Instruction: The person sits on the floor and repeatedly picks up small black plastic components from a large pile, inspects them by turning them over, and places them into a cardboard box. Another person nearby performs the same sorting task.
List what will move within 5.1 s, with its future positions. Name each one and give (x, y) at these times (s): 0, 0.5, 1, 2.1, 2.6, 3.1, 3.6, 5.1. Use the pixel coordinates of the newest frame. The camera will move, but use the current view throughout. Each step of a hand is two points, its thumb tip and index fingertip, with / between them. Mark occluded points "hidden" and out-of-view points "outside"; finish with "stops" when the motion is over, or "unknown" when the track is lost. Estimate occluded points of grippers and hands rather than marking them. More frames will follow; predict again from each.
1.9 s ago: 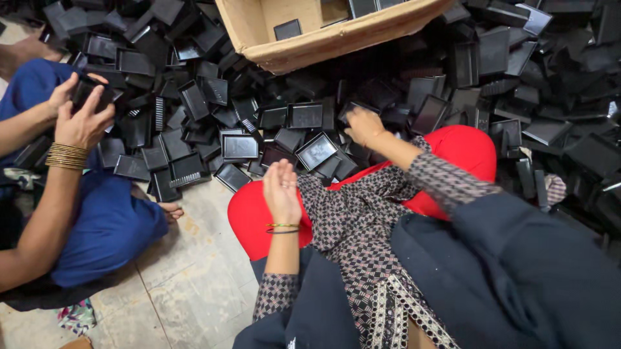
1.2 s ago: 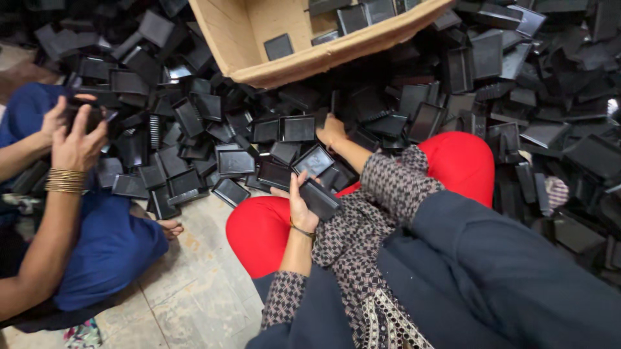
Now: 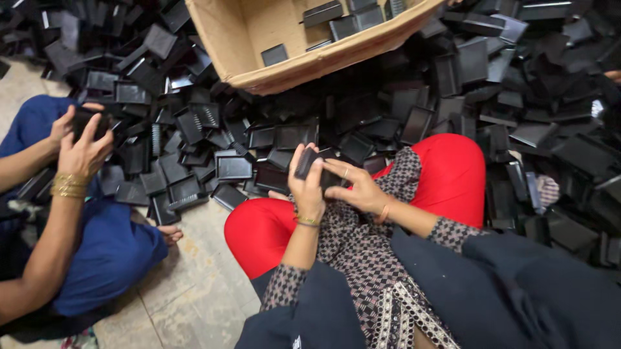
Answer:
black plastic case half: hidden hidden (328, 193) (305, 196) (308, 187) (328, 186) (335, 200) (362, 240)
black plastic case half: hidden hidden hidden hidden (423, 49) (391, 120) (341, 169) (360, 228)
left hand: (316, 162)/(304, 145) (258, 164)/(261, 148) (319, 174)/(336, 179) (292, 175)/(297, 170) (294, 165)/(297, 161) (326, 159)/(323, 155) (334, 162)/(339, 164) (339, 212)/(336, 212)
right hand: (331, 192)/(329, 159) (318, 95)/(314, 88) (338, 204)/(332, 197) (407, 76)/(415, 66) (412, 65)/(428, 36) (389, 128)/(389, 115) (345, 163)/(339, 160) (372, 230)/(366, 219)

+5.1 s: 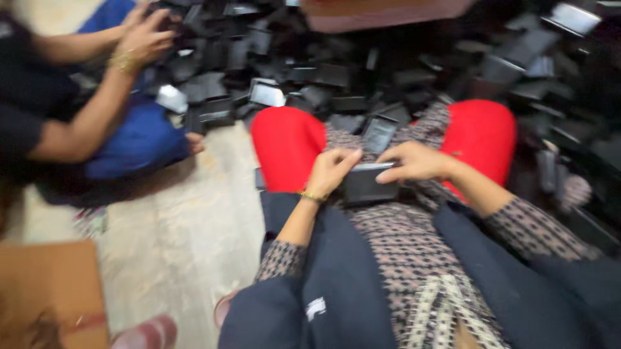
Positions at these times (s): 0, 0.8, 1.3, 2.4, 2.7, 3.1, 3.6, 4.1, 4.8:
black plastic case half: (378, 135) (383, 142) (323, 121) (354, 134) (368, 122) (354, 136) hidden hidden hidden
black plastic case half: hidden hidden hidden hidden hidden hidden (403, 106) (340, 122) (339, 142)
black plastic case half: hidden hidden hidden hidden hidden hidden hidden (374, 133) (353, 119)
left hand: (354, 156)/(352, 158) (334, 111)/(342, 117) (320, 93)/(318, 89) (339, 96)/(356, 98) (362, 96)/(360, 87) (354, 108)/(353, 94) (306, 96)/(323, 98) (335, 103)/(329, 87) (325, 105)/(346, 102)
right hand: (381, 179)/(378, 172) (387, 121)/(386, 114) (372, 91)/(369, 88) (365, 130)/(368, 106) (368, 137)/(371, 110) (365, 128)/(363, 125) (390, 122)/(388, 115) (368, 125)/(370, 117) (351, 134)/(358, 116)

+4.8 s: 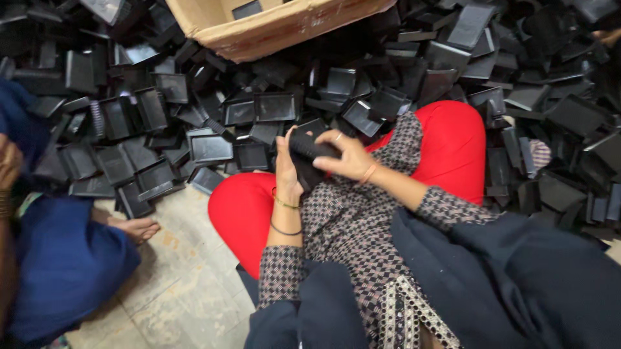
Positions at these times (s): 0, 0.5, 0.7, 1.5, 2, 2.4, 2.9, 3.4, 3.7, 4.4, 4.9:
black plastic case half: (306, 171) (301, 159) (302, 167) hidden hidden hidden hidden hidden hidden hidden hidden
black plastic case half: (313, 146) (307, 153) (305, 161) hidden hidden hidden hidden hidden hidden hidden hidden
black plastic case: hidden hidden hidden (328, 148) (320, 147) (297, 113) hidden hidden hidden hidden hidden
black plastic case half: hidden hidden hidden hidden hidden hidden hidden (309, 161) (277, 156) (282, 157) (283, 160)
left hand: (278, 139)/(297, 126) (267, 140)/(288, 126) (264, 144)/(292, 138) (250, 134)/(277, 129) (313, 138)/(314, 134) (259, 142)/(267, 130) (265, 134)/(271, 132) (299, 137)/(276, 131) (259, 141)/(249, 133) (259, 136)/(257, 132) (264, 135)/(261, 133)
right hand: (317, 163)/(317, 141) (313, 176)/(310, 150) (317, 191)/(309, 157) (323, 153)/(335, 142) (330, 165)/(336, 153) (318, 127)/(329, 124) (307, 167)/(327, 147) (324, 178)/(325, 160) (348, 149)/(353, 149) (329, 155)/(334, 150) (309, 146)/(321, 127)

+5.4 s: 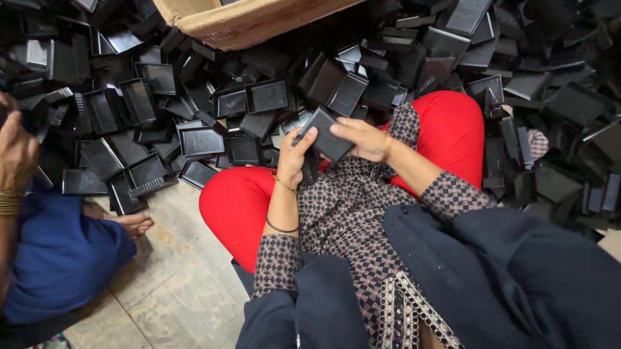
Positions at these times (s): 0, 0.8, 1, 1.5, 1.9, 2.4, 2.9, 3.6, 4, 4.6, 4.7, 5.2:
black plastic case half: (309, 165) (270, 154) (273, 154) (281, 155) (300, 153) (299, 157) (305, 157) (302, 156) (303, 157) (303, 158) (300, 157) (295, 160)
black plastic case half: hidden (324, 139) (339, 128) hidden hidden hidden hidden hidden hidden hidden hidden hidden
black plastic case half: hidden hidden hidden hidden hidden hidden hidden hidden hidden (342, 135) (348, 151) (337, 142)
left hand: (312, 131)/(314, 129) (238, 133)/(246, 133) (240, 133)/(248, 134) (252, 128)/(259, 129) (276, 123)/(282, 126) (277, 127)/(282, 129) (287, 126)/(291, 127) (294, 122)/(287, 120) (292, 124)/(289, 123) (291, 127)/(291, 125) (288, 128)/(288, 126) (284, 131)/(286, 128)
right hand: (333, 130)/(325, 134) (325, 155)/(326, 146) (359, 143)/(353, 137) (278, 114)/(260, 83) (347, 136)/(334, 121) (308, 109)/(301, 99) (350, 72)/(355, 57) (340, 56)/(335, 52) (313, 65)/(296, 27) (351, 148)/(343, 126) (356, 143)/(351, 120) (371, 86)/(368, 72)

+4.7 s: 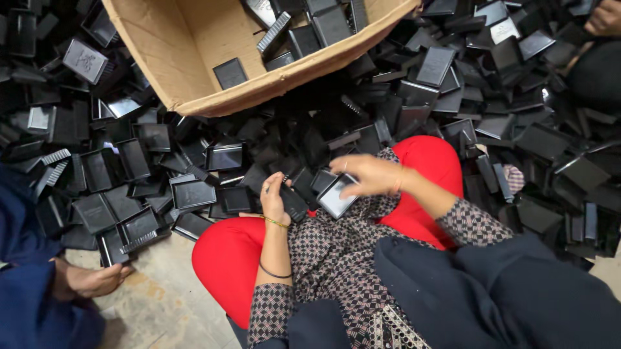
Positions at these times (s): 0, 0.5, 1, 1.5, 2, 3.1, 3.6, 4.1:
black plastic case half: (292, 202) (287, 204) (289, 207) (290, 201) (318, 217) (310, 213) (296, 69) hidden
black plastic case half: (337, 196) (326, 188) (326, 188) (326, 188) hidden hidden hidden hidden
black plastic case half: hidden hidden hidden (375, 87) (317, 173) (313, 206) (293, 59) hidden
black plastic case: hidden hidden hidden hidden hidden hidden (336, 208) (324, 198)
left hand: (279, 175)/(279, 173) (275, 178)/(277, 175) (278, 179)/(280, 176) (282, 174)/(281, 169) (316, 182)/(313, 180) (307, 199)/(286, 173) (251, 186)/(259, 160) (306, 191)/(303, 174)
right hand: (344, 188)/(337, 167) (354, 133)/(351, 120) (404, 100)/(426, 95) (368, 111)/(366, 86) (330, 207)/(334, 177) (327, 237)/(320, 204) (326, 121)/(323, 99) (337, 186)/(335, 181)

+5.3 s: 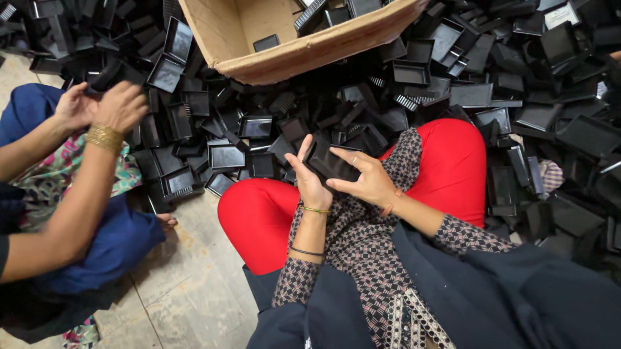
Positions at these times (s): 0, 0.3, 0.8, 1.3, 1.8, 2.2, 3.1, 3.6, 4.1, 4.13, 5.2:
black plastic case: hidden hidden hidden hidden (346, 179) (348, 189) (329, 162) (329, 165) (323, 164) (324, 165) hidden
left hand: (287, 156)/(310, 136) (286, 157)/(308, 135) (328, 155)/(314, 136) (310, 154)/(302, 133) (295, 153)/(301, 146) (347, 171)/(354, 157) (301, 151)/(323, 137) (288, 151)/(315, 135) (324, 157)/(315, 135) (325, 158)/(316, 136) (324, 160)/(323, 154)
right hand: (330, 187)/(333, 150) (333, 190)/(333, 155) (332, 190)/(334, 154) (337, 164)/(334, 154) (384, 135)/(390, 124) (349, 153)/(345, 146) (340, 167)/(342, 150) (333, 177)/(333, 151) (338, 176)/(333, 159) (339, 177)/(333, 162) (366, 150)/(366, 141)

